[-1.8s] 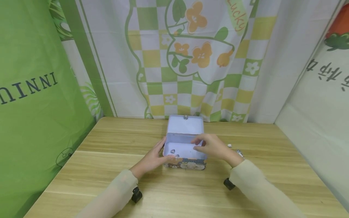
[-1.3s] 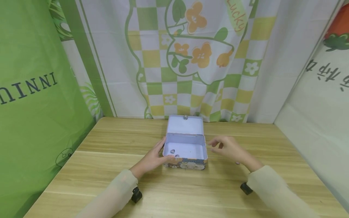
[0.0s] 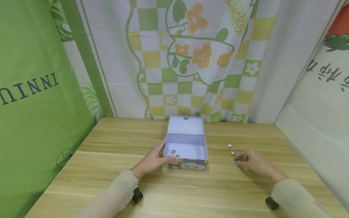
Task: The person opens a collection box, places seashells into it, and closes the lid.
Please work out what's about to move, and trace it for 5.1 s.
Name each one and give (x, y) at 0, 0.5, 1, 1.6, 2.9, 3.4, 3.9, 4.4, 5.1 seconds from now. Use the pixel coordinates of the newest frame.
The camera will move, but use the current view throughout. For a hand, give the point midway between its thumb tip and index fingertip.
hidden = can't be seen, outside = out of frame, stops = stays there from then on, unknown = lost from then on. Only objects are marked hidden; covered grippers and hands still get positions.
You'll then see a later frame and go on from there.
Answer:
small gray-rimmed seashell: (238, 162) (238, 161) (238, 160) (235, 152) (202, 147) (189, 146) (182, 148) (180, 147) (179, 152)
right hand: (236, 160) (236, 161) (236, 159) (234, 152) (202, 147) (189, 147) (183, 147) stops

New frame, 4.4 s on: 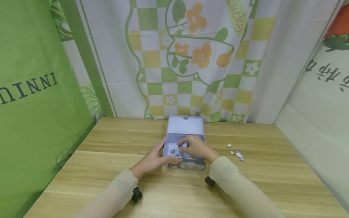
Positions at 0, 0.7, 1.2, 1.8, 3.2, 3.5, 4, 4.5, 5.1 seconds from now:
small round white seashell: (229, 146) (229, 146) (229, 146) hidden (229, 146) (229, 145) (228, 142) (216, 138) (196, 140)
right hand: (181, 147) (184, 145) (192, 145) (209, 143) (229, 145) (229, 145) (228, 141) (217, 138) (198, 140)

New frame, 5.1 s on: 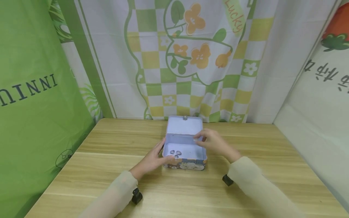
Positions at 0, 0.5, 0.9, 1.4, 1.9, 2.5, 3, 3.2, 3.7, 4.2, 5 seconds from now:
small round white seashell: (195, 140) (186, 144) (184, 145) (189, 145) stops
small white seashell: (232, 153) (232, 153) (232, 153) (232, 153) (232, 153) (232, 153) (232, 153) (232, 152) (231, 152) (228, 149) (208, 143)
right hand: (197, 140) (187, 144) (185, 145) (189, 144) (207, 142) (227, 146) (231, 151) (231, 152) (231, 151) (228, 148) (210, 142)

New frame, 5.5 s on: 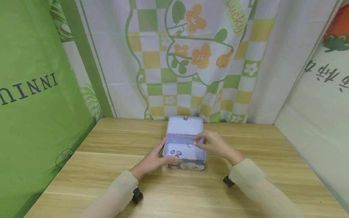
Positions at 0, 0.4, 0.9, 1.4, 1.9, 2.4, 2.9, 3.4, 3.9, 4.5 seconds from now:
small white seashell: (195, 142) (189, 144) (186, 146) (186, 146) (177, 148) stops
right hand: (197, 143) (191, 144) (188, 146) (187, 147) (189, 146) (195, 144) (214, 142) (232, 143) (237, 148) (236, 150)

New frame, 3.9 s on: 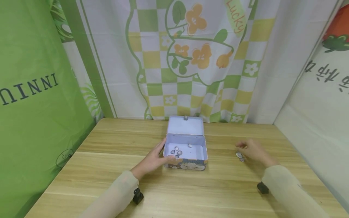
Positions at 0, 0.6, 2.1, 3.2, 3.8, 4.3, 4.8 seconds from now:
small grayish-white seashell: (239, 151) (237, 151) (234, 144) (205, 139) (192, 141) (189, 143) (190, 148)
right hand: (237, 148) (236, 150) (233, 143) (205, 139) (193, 142) stops

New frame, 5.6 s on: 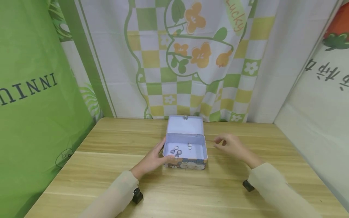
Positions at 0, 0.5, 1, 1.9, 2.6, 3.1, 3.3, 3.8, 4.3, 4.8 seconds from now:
larger white seashell: hidden hidden (240, 155) (239, 154) (228, 147) (215, 144) (208, 143) (194, 145) (190, 147) (189, 148)
right hand: (216, 144) (231, 149) (239, 155) (238, 154) (227, 146) (215, 144) (209, 144) (195, 146) (190, 148) (188, 148)

